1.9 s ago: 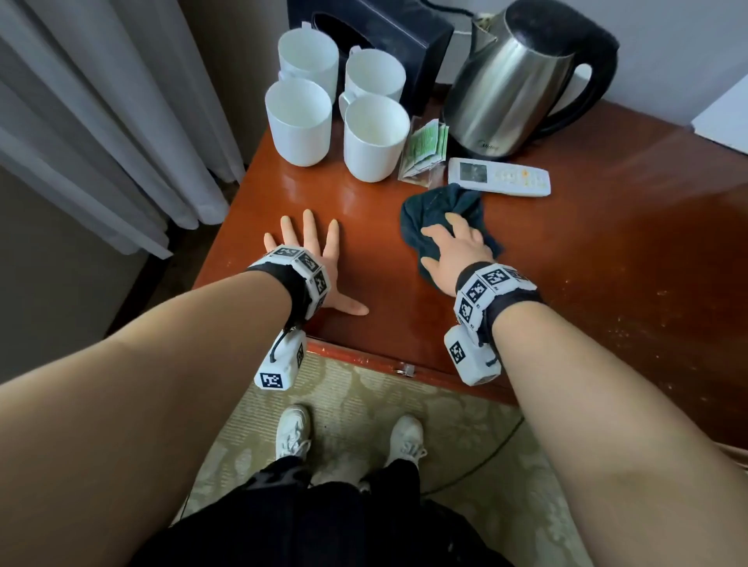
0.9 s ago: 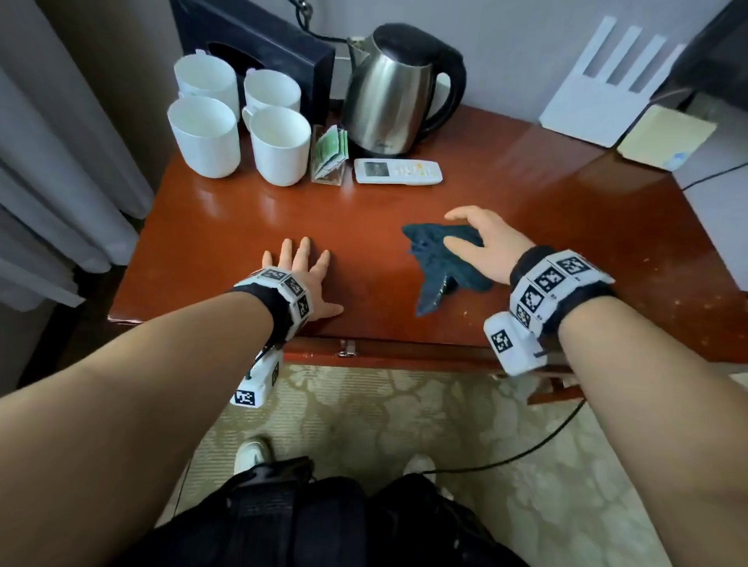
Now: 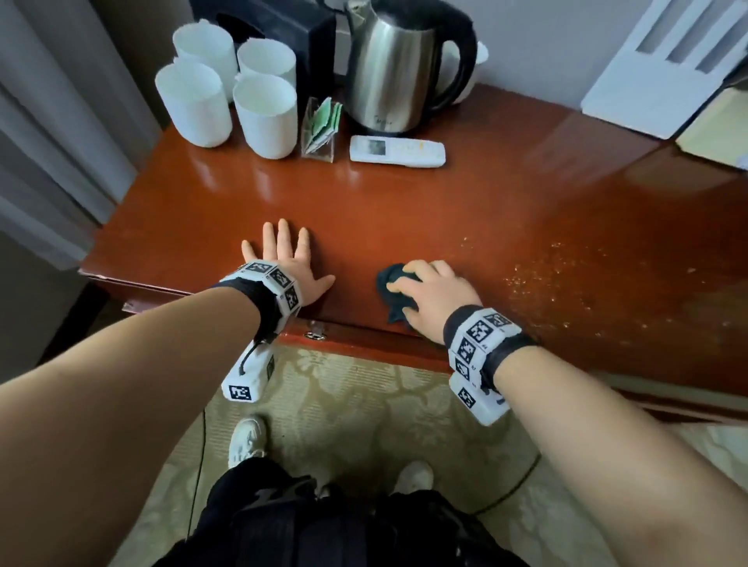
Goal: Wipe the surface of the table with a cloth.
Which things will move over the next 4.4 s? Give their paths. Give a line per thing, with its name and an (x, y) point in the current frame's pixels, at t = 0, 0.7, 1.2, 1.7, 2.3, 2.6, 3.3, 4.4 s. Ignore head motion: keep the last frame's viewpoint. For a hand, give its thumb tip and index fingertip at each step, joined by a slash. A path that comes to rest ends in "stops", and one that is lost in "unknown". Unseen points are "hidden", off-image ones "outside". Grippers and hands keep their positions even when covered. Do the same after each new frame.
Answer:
dark teal cloth: (397, 291) (414, 288) (483, 345) (463, 261) (480, 253) (452, 234) (473, 271) (531, 327)
left hand: (335, 277)/(303, 229) (352, 292)/(342, 248) (406, 303)/(383, 254) (415, 305)/(387, 261) (420, 303)/(387, 262) (418, 302)/(386, 262) (420, 301)/(386, 262) (479, 307)/(431, 267)
right hand: (402, 302)/(387, 280) (421, 273)/(434, 240) (491, 335)/(460, 322) (455, 293)/(444, 264) (507, 242)/(484, 217) (444, 267)/(433, 233) (505, 282)/(469, 253) (542, 336)/(527, 305)

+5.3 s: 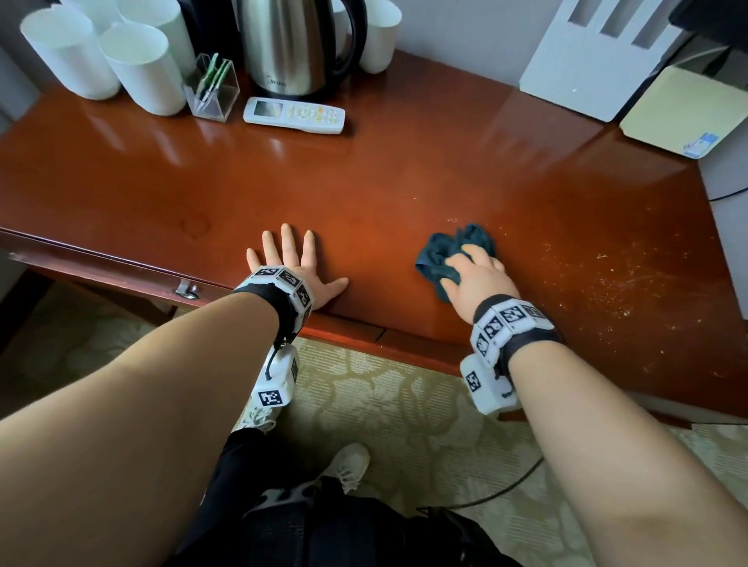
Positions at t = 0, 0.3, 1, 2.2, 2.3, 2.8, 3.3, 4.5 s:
dark teal cloth: (450, 254) (460, 271) (445, 251) (451, 208) (413, 175) (386, 177) (430, 252) (510, 315)
left hand: (348, 278)/(307, 231) (348, 277)/(307, 231) (351, 278)/(307, 229) (378, 277)/(342, 211) (378, 276)/(342, 211) (377, 276)/(342, 211) (378, 276)/(343, 210) (377, 272)/(350, 229)
right hand: (444, 275)/(446, 261) (491, 243)/(481, 240) (453, 277)/(455, 255) (462, 190)/(455, 171) (422, 165)/(416, 137) (374, 173)/(383, 166) (397, 264)/(417, 264) (518, 302)/(516, 282)

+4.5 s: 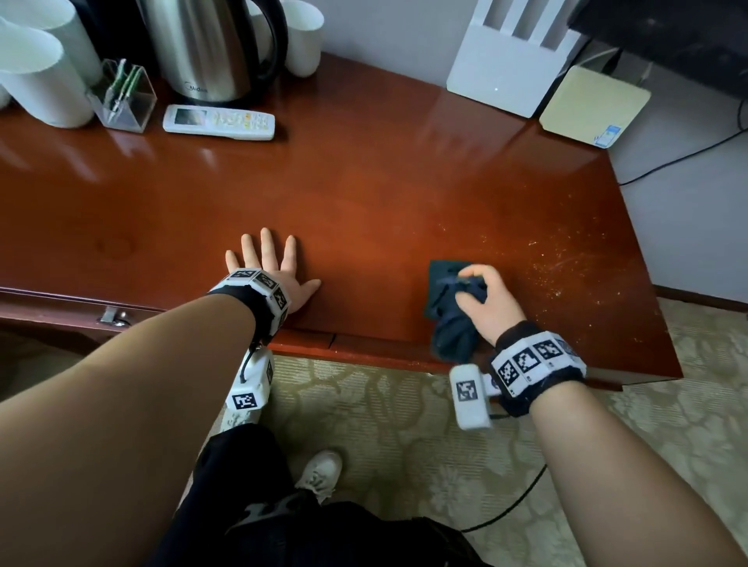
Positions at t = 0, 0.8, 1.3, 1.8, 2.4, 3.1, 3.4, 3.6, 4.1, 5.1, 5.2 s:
dark teal cloth: (452, 307) (414, 293) (411, 292) (544, 325) (545, 292) (554, 305) (656, 319) (690, 340) (626, 312) (546, 241) (482, 248)
left hand: (321, 278)/(290, 237) (319, 278)/(289, 237) (348, 291)/(341, 234) (455, 317)/(421, 263) (489, 330)/(443, 280) (493, 332)/(446, 279) (538, 355)/(500, 294) (538, 353)/(498, 293) (538, 354)/(497, 293) (435, 313)/(380, 267) (406, 306)/(349, 263)
right hand: (459, 294)/(455, 276) (406, 302)/(405, 283) (402, 296)/(403, 277) (553, 318)/(545, 302) (533, 314)/(516, 290) (558, 332)/(538, 307) (664, 355)/(641, 317) (711, 334)/(706, 308) (594, 325)/(591, 297) (554, 225)/(550, 182) (491, 227)/(483, 187)

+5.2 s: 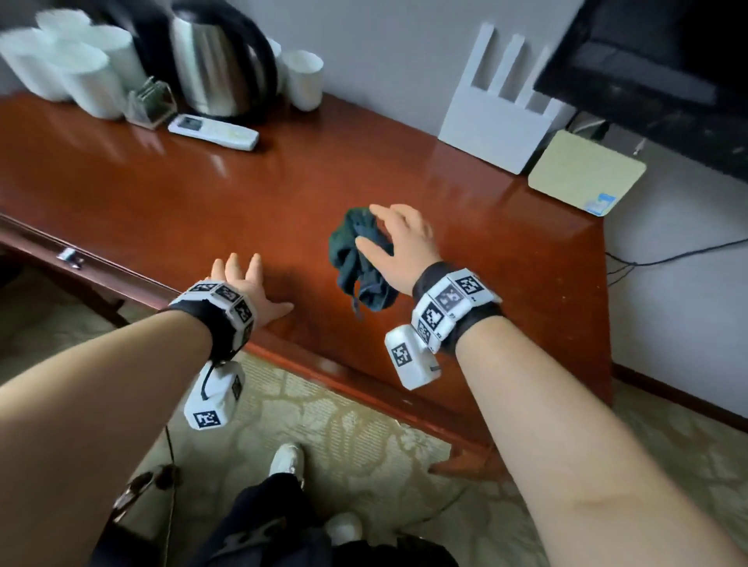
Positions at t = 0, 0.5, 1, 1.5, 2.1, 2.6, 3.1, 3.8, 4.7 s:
dark teal cloth: (360, 257) (347, 242) (340, 244) (437, 273) (270, 196) (356, 237) (311, 227) (420, 288) (576, 314)
left hand: (294, 304)/(255, 253) (291, 281)/(281, 229) (310, 281)/(300, 230) (310, 281)/(300, 230) (257, 266)/(219, 211) (254, 261)/(217, 212) (211, 260)/(216, 229) (365, 299)/(356, 257) (474, 331)/(454, 290)
right hand: (362, 236)/(373, 201) (335, 265)/(332, 243) (342, 244)/(341, 220) (436, 264)/(441, 251) (279, 215)/(253, 194) (354, 242)/(341, 224) (300, 255)/(290, 239) (417, 302)/(404, 279) (596, 322)/(594, 310)

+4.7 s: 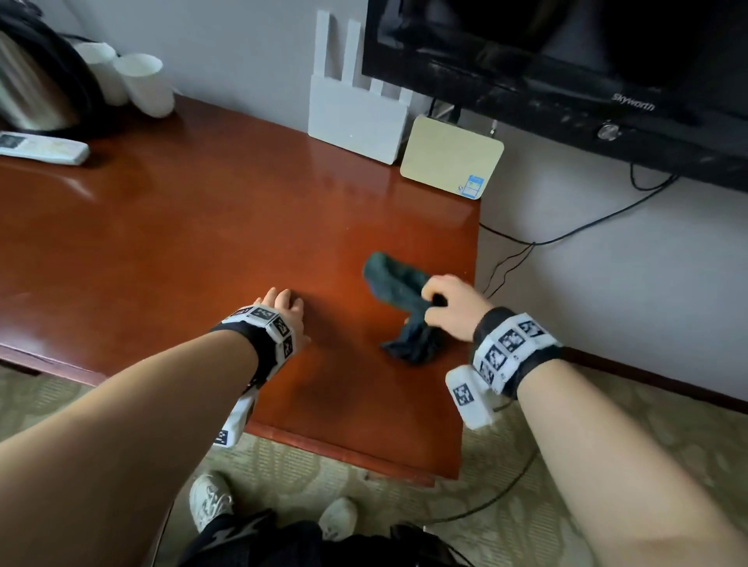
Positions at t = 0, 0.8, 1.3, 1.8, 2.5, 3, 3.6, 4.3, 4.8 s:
dark teal cloth: (406, 306) (483, 329) (387, 381) (490, 448) (435, 434) (449, 352) (368, 327) (385, 218) (466, 244)
left hand: (312, 336)/(297, 294) (352, 341)/(341, 293) (349, 341)/(340, 298) (350, 342)/(339, 300) (349, 343)/(339, 304) (342, 351)/(339, 306) (306, 288)/(291, 251) (302, 276)/(276, 217) (355, 270)/(333, 220)
right hand: (426, 313)/(421, 300) (489, 321)/(487, 304) (371, 444)/(367, 380) (494, 453)/(497, 436) (434, 481)/(427, 453) (444, 364)/(457, 309) (363, 316)/(363, 297) (366, 242)/(371, 224) (459, 232)/(477, 215)

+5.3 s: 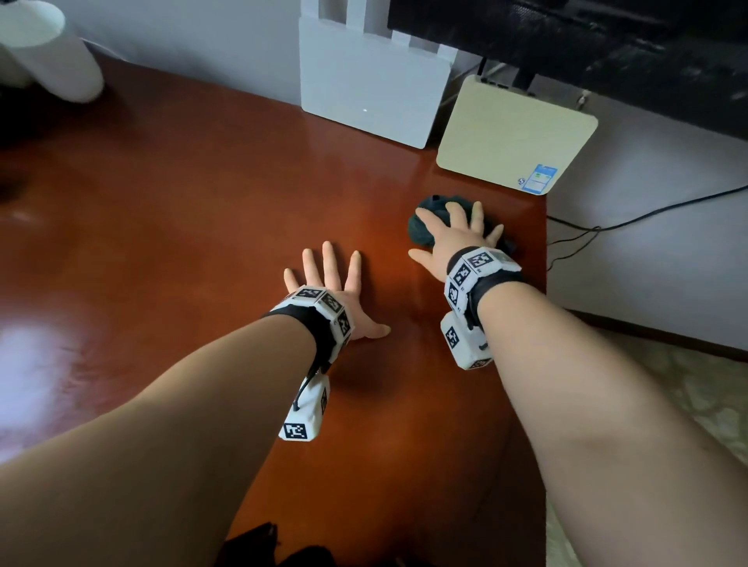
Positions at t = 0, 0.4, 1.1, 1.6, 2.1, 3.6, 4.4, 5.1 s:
dark teal cloth: (444, 222) (519, 262) (454, 362) (568, 404) (477, 454) (165, 415) outside outside
left hand: (390, 330)/(354, 253) (389, 331)/(354, 251) (365, 362)/(345, 300) (391, 433)/(368, 356) (393, 469)/(374, 397) outside outside outside
right hand: (409, 248)/(419, 209) (528, 287)/(511, 257) (458, 392)/(438, 353) (583, 405)/(572, 364) (469, 457)/(455, 405) (145, 428)/(169, 367) outside outside

